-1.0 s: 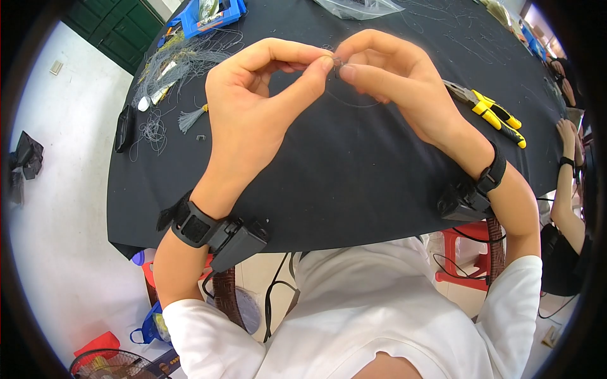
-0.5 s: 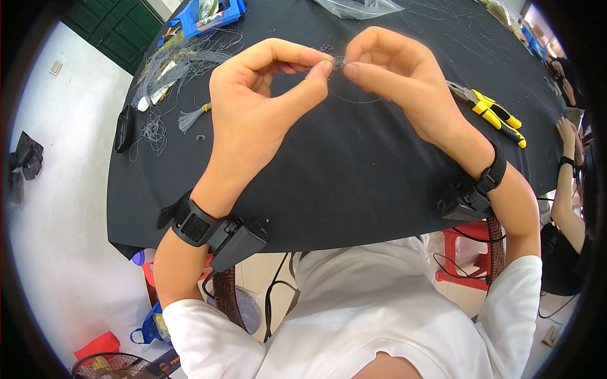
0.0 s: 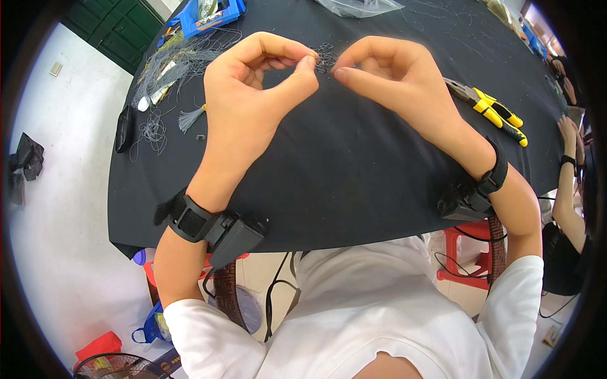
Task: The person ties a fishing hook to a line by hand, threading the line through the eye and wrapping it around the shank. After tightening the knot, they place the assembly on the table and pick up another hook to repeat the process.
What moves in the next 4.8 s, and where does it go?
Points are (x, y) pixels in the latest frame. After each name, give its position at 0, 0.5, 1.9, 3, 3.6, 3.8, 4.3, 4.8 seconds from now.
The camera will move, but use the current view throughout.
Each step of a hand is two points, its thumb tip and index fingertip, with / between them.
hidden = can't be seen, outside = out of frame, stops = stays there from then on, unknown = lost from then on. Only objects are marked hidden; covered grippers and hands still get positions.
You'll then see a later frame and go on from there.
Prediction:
small metal fishing hook: (319, 59) (323, 55) (327, 58) (347, 79) (341, 70) (329, 61) (333, 71) (357, 100)
thin gray fishing line: (328, 68) (329, 64) (335, 53) (348, 99) (332, 89) (329, 87) (342, 67) (354, 76)
left hand: (313, 66)/(310, 56) (312, 58)/(313, 49) (318, 65)/(314, 54) (325, 81)/(331, 69) (326, 72)/(327, 60) (319, 66)/(317, 56) (322, 71)/(320, 64) (337, 98)/(344, 89)
right hand: (345, 76)/(343, 75) (341, 78)/(342, 79) (361, 66)/(351, 48) (355, 67)/(348, 70) (337, 101)/(350, 111) (339, 104)/(353, 110) (362, 82)/(369, 84) (367, 58)/(374, 54)

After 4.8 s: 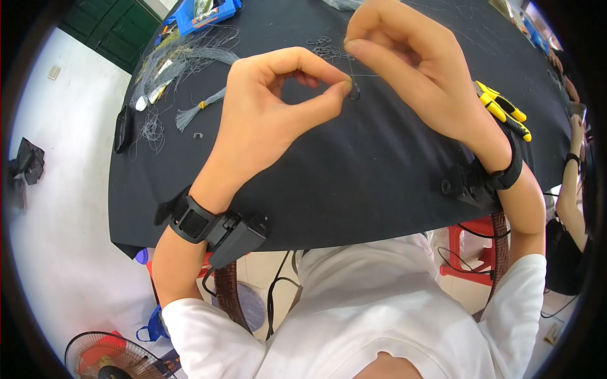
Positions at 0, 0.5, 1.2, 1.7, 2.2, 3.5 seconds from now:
small metal fishing hook: (355, 93) (350, 81) (327, 57) (361, 89) (330, 57) (361, 82)
thin gray fishing line: (351, 68) (351, 71) (331, 67) (357, 64) (328, 82) (356, 57)
left hand: (334, 92)/(342, 82) (327, 83)/(333, 70) (317, 60)/(316, 51) (335, 90)/(346, 77) (319, 58)/(318, 49) (342, 82)/(347, 72)
right hand: (364, 48)/(371, 45) (355, 61)/(362, 66) (347, 86)/(348, 80) (368, 48)/(377, 42) (342, 86)/(352, 92) (366, 38)/(368, 26)

